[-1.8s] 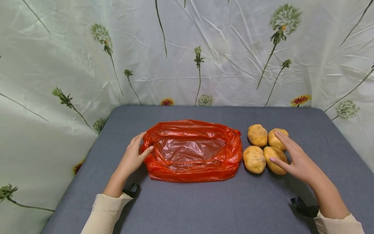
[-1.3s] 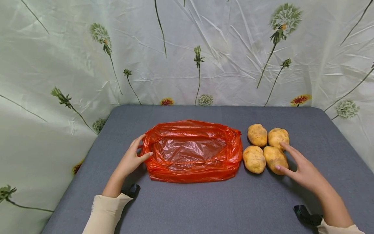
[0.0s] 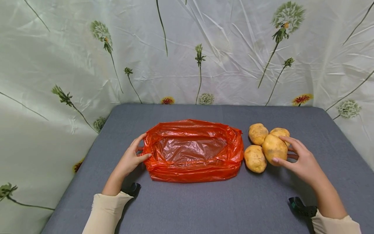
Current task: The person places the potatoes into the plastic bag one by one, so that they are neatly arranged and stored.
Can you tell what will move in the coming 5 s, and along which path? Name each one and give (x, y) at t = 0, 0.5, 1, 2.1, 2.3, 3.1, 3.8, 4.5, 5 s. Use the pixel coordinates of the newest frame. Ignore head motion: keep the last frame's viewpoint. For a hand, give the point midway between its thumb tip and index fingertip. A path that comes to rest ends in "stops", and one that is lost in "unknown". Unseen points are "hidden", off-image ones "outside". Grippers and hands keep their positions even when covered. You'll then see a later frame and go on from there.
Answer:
yellow potato: (275, 150) (258, 142) (238, 137) (194, 139) (187, 140) (170, 146) (166, 147) stops
right hand: (276, 149) (259, 141) (239, 137) (193, 139) (185, 140) (166, 144) (161, 146) (164, 143) (169, 142)

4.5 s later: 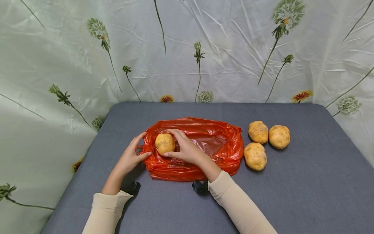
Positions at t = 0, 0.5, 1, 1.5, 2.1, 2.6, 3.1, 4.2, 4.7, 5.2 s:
right hand: (163, 142) (168, 140) (177, 140) (189, 139) (204, 137) (219, 137) (233, 139) (255, 149) (254, 154) (256, 153)

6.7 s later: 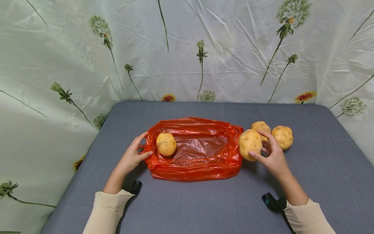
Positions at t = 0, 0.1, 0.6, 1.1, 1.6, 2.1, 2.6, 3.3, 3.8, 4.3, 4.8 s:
yellow potato: (250, 145) (248, 144) (237, 139) (222, 135) (207, 136) (195, 139) (187, 141) (183, 144) stops
right hand: (254, 143) (252, 142) (239, 137) (223, 133) (207, 133) (192, 136) (184, 137) (179, 141) (179, 140) (184, 136) (196, 133)

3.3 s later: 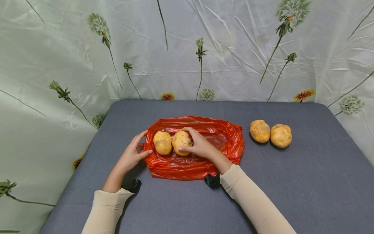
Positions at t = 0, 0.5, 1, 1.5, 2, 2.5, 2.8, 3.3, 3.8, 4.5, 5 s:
right hand: (178, 139) (179, 138) (183, 134) (195, 132) (212, 131) (229, 130) (242, 130) (264, 126) (281, 126) (286, 131) (284, 133)

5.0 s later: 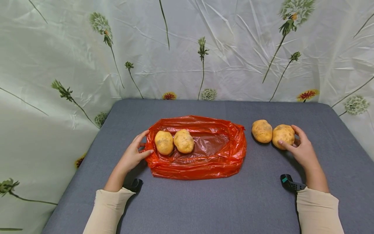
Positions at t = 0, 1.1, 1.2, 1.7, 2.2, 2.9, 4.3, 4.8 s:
yellow potato: (283, 137) (275, 127) (273, 126) (250, 129) (229, 131) (210, 136) (202, 140) (203, 140)
right hand: (287, 133) (279, 124) (276, 124) (253, 128) (230, 130) (209, 135) (203, 137) (210, 131)

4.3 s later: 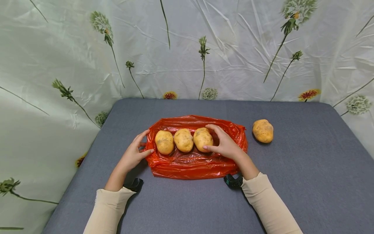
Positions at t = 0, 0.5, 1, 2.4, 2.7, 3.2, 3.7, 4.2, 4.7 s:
yellow potato: (263, 131) (263, 131) (263, 131) (263, 131) (263, 132) (262, 128) (255, 125) (237, 129) (226, 136)
right hand: (203, 137) (210, 131) (231, 127) (267, 128) (266, 130) (265, 128) (258, 125) (240, 130) (228, 137)

